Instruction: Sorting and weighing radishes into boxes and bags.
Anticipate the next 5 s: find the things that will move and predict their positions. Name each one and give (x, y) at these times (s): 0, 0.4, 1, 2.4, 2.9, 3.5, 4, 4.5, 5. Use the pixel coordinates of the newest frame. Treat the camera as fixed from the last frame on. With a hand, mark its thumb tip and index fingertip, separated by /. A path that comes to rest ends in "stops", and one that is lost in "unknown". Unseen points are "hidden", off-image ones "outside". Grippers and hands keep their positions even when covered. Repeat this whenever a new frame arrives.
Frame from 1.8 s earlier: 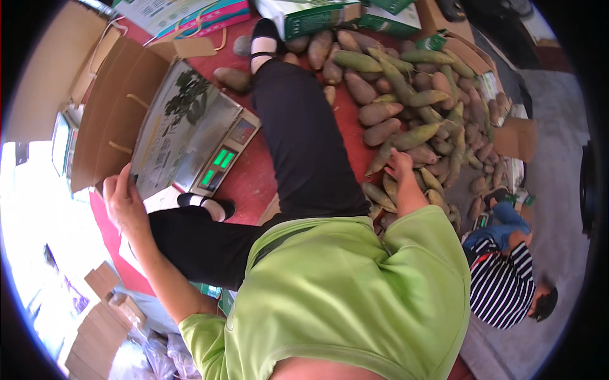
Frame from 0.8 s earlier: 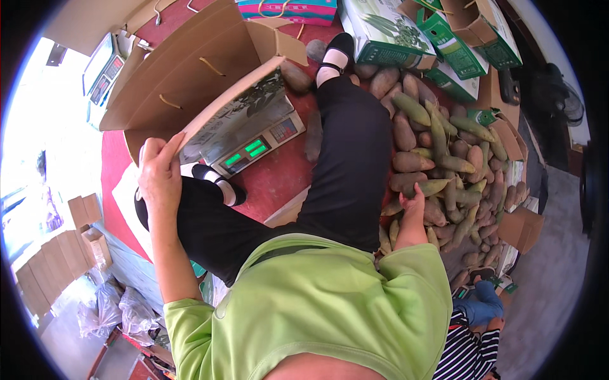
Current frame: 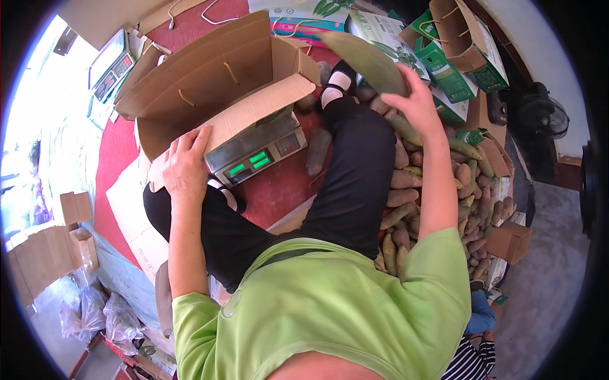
printed cardboard radish gift box: (219, 97) (211, 93) (222, 101) (235, 98) (228, 104) (222, 94) (221, 93) (229, 96) (228, 96)
green radish with long root: (366, 63) (229, 83) hidden hidden hidden hidden hidden hidden hidden
long green radish: (397, 216) hidden hidden (387, 221) (388, 217) (406, 180) (412, 69) hidden hidden
left hand: (194, 151)/(206, 126) (196, 151)/(206, 128) (189, 151)/(202, 126) (184, 149)/(197, 122) (184, 149)/(197, 123) (191, 149)/(201, 124) (192, 148)/(202, 122) (185, 148)/(198, 120) (179, 145)/(192, 118)
right hand: (384, 96)/(391, 65) (267, 81)/(252, 57) (243, 87)/(234, 79) (391, 211)/(409, 205) (395, 207)/(406, 205) (392, 189)/(404, 182) (412, 56)/(432, 40) (329, 61)/(331, 52) (388, 200)/(391, 200)

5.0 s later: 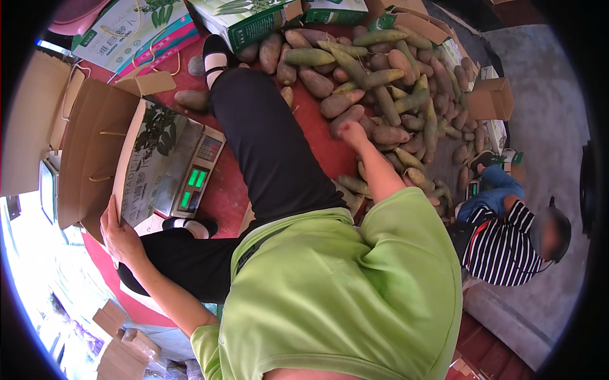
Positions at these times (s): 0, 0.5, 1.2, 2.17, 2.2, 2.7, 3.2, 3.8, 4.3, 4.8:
printed cardboard radish gift box: (124, 157) (127, 153) (123, 159) (113, 167) (112, 166) (116, 176) (122, 168) (126, 156) (123, 159) (119, 162)
brownish radish: hidden (372, 158) (370, 157) (206, 19) (181, 26) (103, 168) hidden hidden hidden hidden
right hand: (338, 132)/(341, 130) (373, 155)/(375, 150) (369, 169)/(374, 152) (219, 25)/outside (186, 27)/outside (100, 166)/(92, 143) (270, 40)/(267, 31) (368, 158)/(371, 150) (362, 185)/(365, 160) (365, 185)/(367, 171)

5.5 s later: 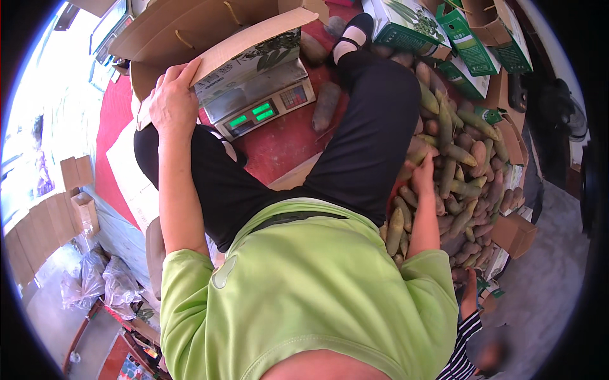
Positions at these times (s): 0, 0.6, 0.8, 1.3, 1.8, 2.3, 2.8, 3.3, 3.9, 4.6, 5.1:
printed cardboard radish gift box: (219, 49) (217, 49) (210, 53) (212, 53) (222, 48) (230, 40) (232, 43) (223, 48) (222, 39) (221, 43) (222, 44)
green radish: (416, 157) (320, 59) (235, 7) hidden hidden hidden hidden hidden hidden hidden hidden
green radish: (395, 231) (395, 231) (395, 231) (395, 231) (395, 231) (395, 231) (407, 207) (406, 208) (418, 191) (259, 0) hidden

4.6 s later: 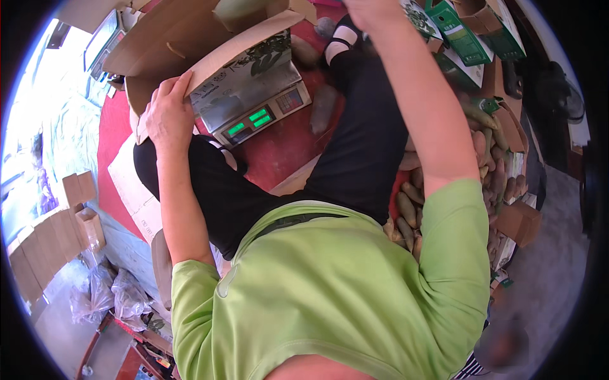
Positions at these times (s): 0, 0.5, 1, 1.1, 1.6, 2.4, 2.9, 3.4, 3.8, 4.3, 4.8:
plump reddish-brown radish: hidden hidden (429, 191) (430, 188) (434, 197) (443, 79) (211, 31) (192, 58) stops
long reddish-brown radish: (409, 161) (409, 161) (409, 161) (409, 161) (409, 161) (409, 161) (409, 161) (409, 161) (409, 161) (413, 162) (419, 142)
left hand: (181, 96)/(188, 72) (169, 98)/(179, 74) (166, 96)/(178, 72) (161, 100)/(173, 74) (172, 99)/(182, 73) (176, 96)/(185, 75) (178, 96)/(188, 72) (168, 100)/(182, 73) (168, 98)/(182, 71) (172, 97)/(185, 72) (176, 98)/(185, 74)
right hand: outside (427, 117)/(428, 113) (423, 193)/(435, 180) (421, 194)/(430, 176) (425, 196)/(425, 187) (446, 85)/(471, 74) outside (425, 118)/(428, 114) (416, 165)/(430, 164) (417, 162)/(428, 157) (412, 150)/(424, 141)

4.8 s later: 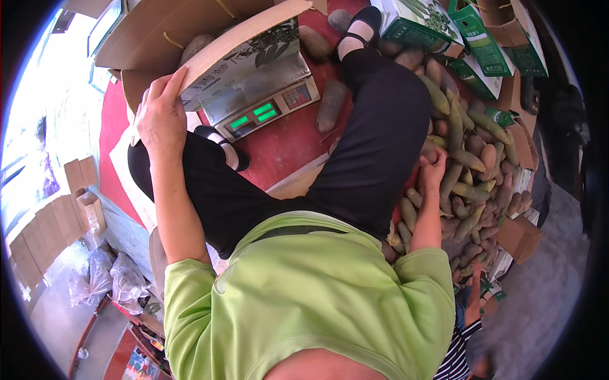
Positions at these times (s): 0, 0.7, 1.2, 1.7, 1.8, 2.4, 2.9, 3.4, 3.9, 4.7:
long reddish-brown radish: (429, 152) (362, 67) outside stops
green radish: (409, 214) (409, 214) (409, 214) (409, 214) (409, 214) (390, 218) (389, 213) (414, 179) (464, 69) (229, 39)
left hand: (173, 95)/(183, 68) (173, 93)/(183, 68) (173, 93)/(184, 69) (166, 87)/(171, 66) (167, 85)/(173, 65) (164, 89)/(168, 67) (168, 89)/(171, 68) (167, 93)/(159, 70) (165, 95)/(156, 75) (161, 102)/(146, 90)
right hand: (421, 157)/(434, 149) outside (426, 117)/(429, 109) (390, 207)/(394, 206) (395, 210)/(400, 208) (381, 209)/(387, 196) (382, 211)/(388, 200) (409, 179)/(422, 163) (481, 76)/(511, 70) outside

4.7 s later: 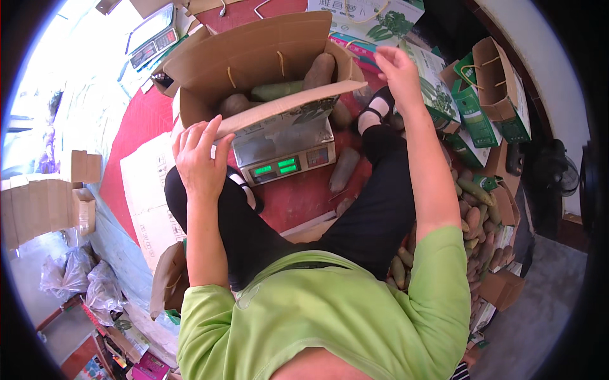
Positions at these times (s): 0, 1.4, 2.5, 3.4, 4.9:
printed cardboard radish gift box: (262, 90) (255, 93) (164, 246) (157, 236) (158, 237)
left hand: (230, 135)/(218, 118) (200, 131)/(201, 132) (147, 289)/(147, 289) (245, 228)/(242, 225) (159, 267)/(154, 258)
right hand: (377, 54)/(375, 48) (302, 14)/(306, 10) (152, 220)/(152, 215) (350, 98)/(346, 92) (358, 110)/(355, 104)

